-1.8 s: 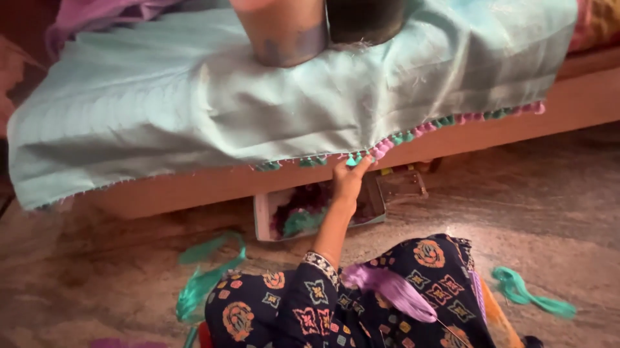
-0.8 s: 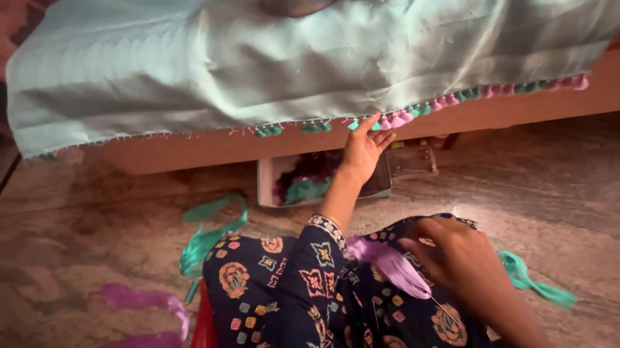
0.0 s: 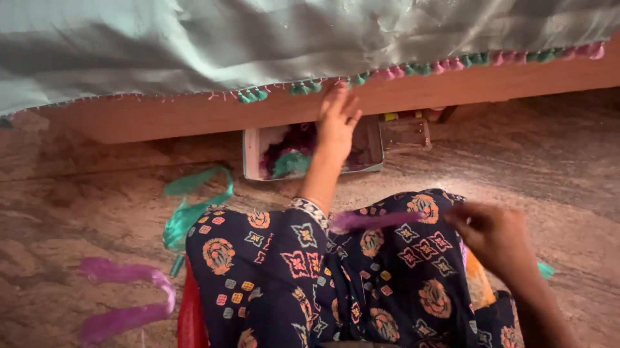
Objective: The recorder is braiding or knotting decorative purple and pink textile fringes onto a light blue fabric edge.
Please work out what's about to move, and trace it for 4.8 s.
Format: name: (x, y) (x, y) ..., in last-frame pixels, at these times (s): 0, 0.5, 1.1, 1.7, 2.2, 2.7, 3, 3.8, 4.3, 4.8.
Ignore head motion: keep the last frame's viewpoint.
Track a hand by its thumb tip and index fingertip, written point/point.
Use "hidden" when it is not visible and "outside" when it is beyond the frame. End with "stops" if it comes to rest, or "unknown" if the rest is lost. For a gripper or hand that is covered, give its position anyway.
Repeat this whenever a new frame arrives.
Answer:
purple thread bundle with needle: (376, 220) (389, 185) (385, 152) (353, 149) (359, 157) (362, 151) (360, 151) (350, 150) stops
left hand: (345, 89)/(344, 84) (336, 86)/(335, 88) (339, 106)/(339, 105) (346, 109)/(347, 108) (339, 115)/(342, 114) stops
right hand: (446, 221)/(449, 215) (416, 134)/(408, 124) (395, 112)/(389, 98) (357, 110)/(355, 100) (353, 113)/(349, 109) stops

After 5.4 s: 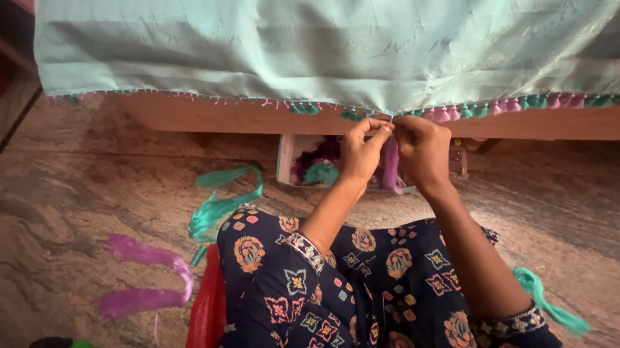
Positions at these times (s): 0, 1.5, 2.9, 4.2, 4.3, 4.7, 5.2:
purple thread bundle with needle: (390, 163) (391, 164) (388, 166) (397, 174) (398, 178) (395, 177) (390, 169)

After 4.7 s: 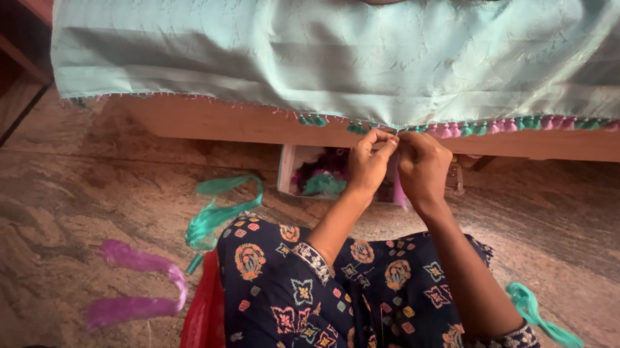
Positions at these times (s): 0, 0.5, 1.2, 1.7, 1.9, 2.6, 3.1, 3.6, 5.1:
purple thread bundle with needle: (398, 189) (394, 181) (392, 181) (393, 179) (392, 181) (389, 180) (391, 186) (403, 161) (408, 178)
left hand: (395, 140)/(396, 142) (393, 141)/(396, 142) (394, 141)/(396, 142) (394, 141)/(397, 143) (395, 140)/(397, 143) (396, 140)/(397, 143) (396, 139)/(397, 142) (413, 146)/(421, 131) (416, 126)/(427, 122)
right hand: (405, 141)/(402, 136) (405, 143)/(401, 136) (405, 142)/(402, 136) (404, 141)/(402, 136) (404, 143)/(401, 137) (404, 142)/(402, 135) (408, 138)/(409, 130) (429, 130)/(427, 128) (424, 111)/(415, 103)

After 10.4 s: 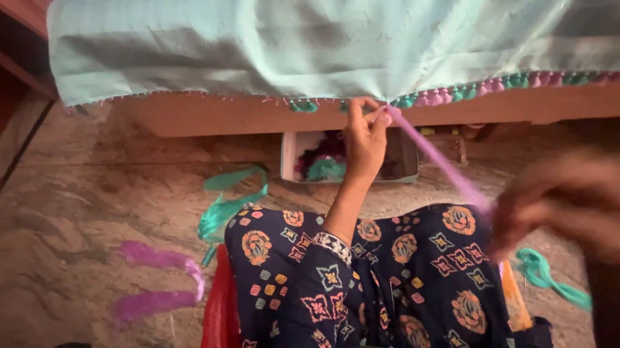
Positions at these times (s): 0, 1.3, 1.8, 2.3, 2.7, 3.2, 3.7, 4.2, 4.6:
purple thread bundle with needle: (438, 159) (396, 145) (399, 137) (392, 139) (403, 143) (407, 131) (384, 148) (392, 133) (400, 122)
left hand: (387, 112)/(378, 105) (396, 103)/(403, 111) (399, 116)/(397, 113) (392, 100)/(403, 104) (377, 96)/(397, 104) (388, 105)/(394, 103) (390, 104)/(396, 103) (388, 101)/(388, 101) (401, 88)/(404, 94)
right hand: (543, 212)/(527, 218) (403, 113)/(391, 118) (406, 96)/(399, 96) (408, 112)/(398, 115) (416, 118)/(394, 131) (412, 127)/(401, 137) (397, 136)/(390, 140) (397, 105)/(388, 112) (402, 117)/(393, 116)

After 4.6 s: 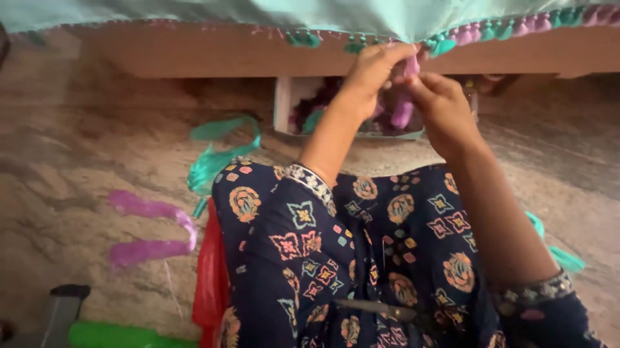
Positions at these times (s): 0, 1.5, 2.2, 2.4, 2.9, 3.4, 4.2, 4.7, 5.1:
purple thread bundle with needle: (406, 92) (397, 101) (394, 102) (396, 105) (394, 108) (396, 103) (392, 93) (402, 101) (402, 93)
purple plastic comb: hidden (552, 126) (511, 49) (521, 39) (486, 129) (504, 103) (440, 229) stops
left hand: (410, 50)/(413, 57) (397, 53)/(404, 58) (396, 54)/(405, 60) (398, 56)/(407, 62) (401, 61)/(404, 67) (400, 61)/(407, 66) (396, 82)/(403, 82) (390, 64)/(391, 59) (399, 54)/(402, 55)
right hand: (409, 86)/(398, 85) (520, 122)/(524, 104) (442, 79)/(421, 71) (438, 80)/(416, 71) (448, 92)/(439, 82) (439, 81)/(422, 80) (426, 98)/(425, 99) (409, 67)/(394, 76) (407, 69)/(394, 77)

